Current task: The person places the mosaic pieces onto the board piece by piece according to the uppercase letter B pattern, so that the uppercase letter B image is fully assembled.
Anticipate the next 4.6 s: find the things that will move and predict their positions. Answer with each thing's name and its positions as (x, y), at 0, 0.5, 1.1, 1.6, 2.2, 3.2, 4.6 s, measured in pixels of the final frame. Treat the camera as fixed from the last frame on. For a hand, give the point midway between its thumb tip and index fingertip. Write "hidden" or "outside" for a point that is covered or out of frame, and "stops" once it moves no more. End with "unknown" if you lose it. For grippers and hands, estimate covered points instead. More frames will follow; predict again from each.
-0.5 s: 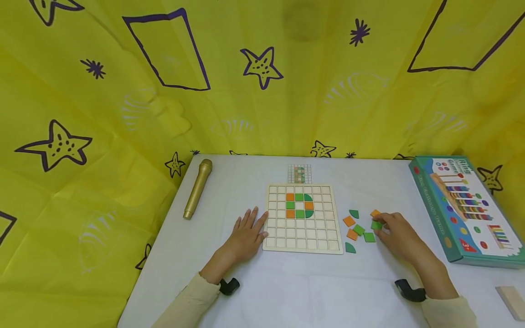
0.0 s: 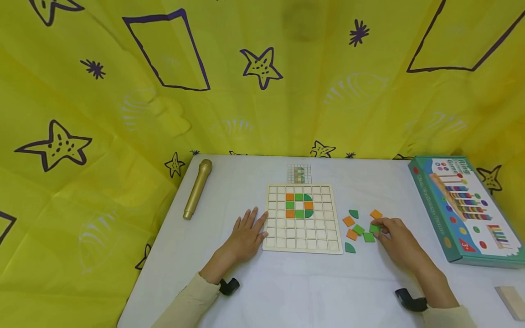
green square tile: (374, 229) (346, 222) (297, 225) (290, 224) stops
orange square tile: (376, 214) (376, 214) (376, 214) (376, 214) (376, 214) (376, 215) (306, 220)
right hand: (379, 231) (349, 224) (300, 227) (294, 228) (295, 227) (383, 214) (310, 221)

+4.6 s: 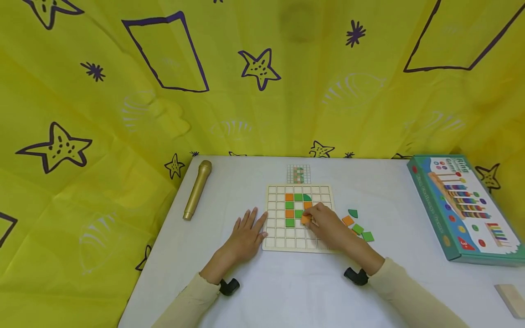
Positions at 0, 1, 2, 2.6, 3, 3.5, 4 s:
dark green quarter-circle tile: (353, 212) (353, 212) (349, 210) (346, 206) (348, 203) (356, 202) (352, 206)
right hand: (309, 220) (305, 226) (354, 212) (349, 210) (353, 204) (359, 204) (354, 207)

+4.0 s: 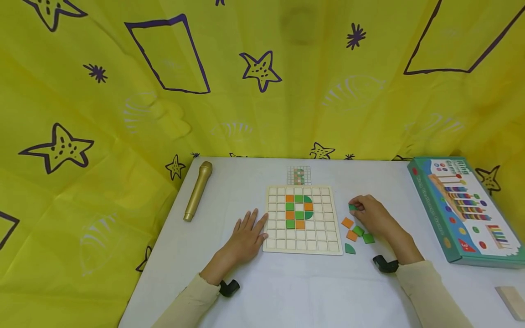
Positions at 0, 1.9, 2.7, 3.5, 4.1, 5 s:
dark green quarter-circle tile: (353, 208) (310, 225) stops
orange square tile: (347, 222) (347, 222) (348, 221) (347, 218) (304, 228) (290, 234)
right hand: (355, 209) (312, 229) (352, 221) (350, 218) (307, 230) (294, 239)

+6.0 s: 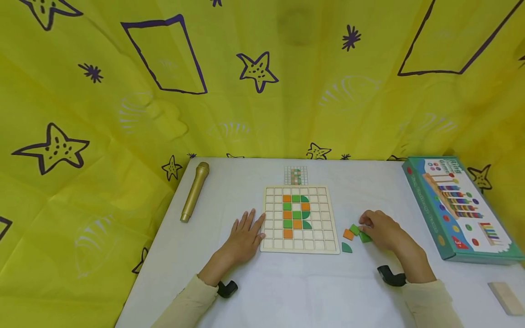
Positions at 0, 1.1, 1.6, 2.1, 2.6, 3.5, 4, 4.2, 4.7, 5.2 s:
green square tile: (354, 230) (348, 218) (332, 221) (309, 233) stops
green square tile: (365, 238) (365, 238) (365, 238) (365, 238) (365, 238) (365, 233) (360, 228) (354, 224) (334, 219) (295, 241)
right hand: (366, 228) (353, 220) (336, 222) (314, 235) (313, 239) (372, 233) (365, 230) (359, 226) (338, 219) (300, 243)

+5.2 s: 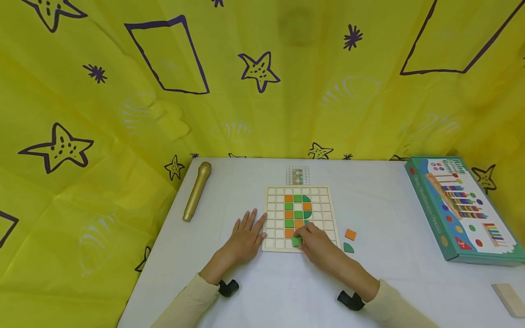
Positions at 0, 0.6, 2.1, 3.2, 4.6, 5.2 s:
orange square tile: (350, 234) (350, 234) (352, 228) (320, 234) (300, 244) (300, 244)
right hand: (301, 243) (294, 249) (355, 230) (325, 235) (324, 244) (353, 249)

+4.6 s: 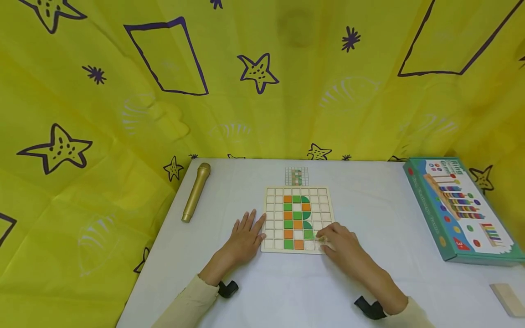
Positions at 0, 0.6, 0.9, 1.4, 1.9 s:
dark green quarter-circle tile: hidden (351, 247) (352, 246) (349, 243) (325, 244)
right hand: (323, 245) (351, 250) (353, 250) (350, 247) (331, 246)

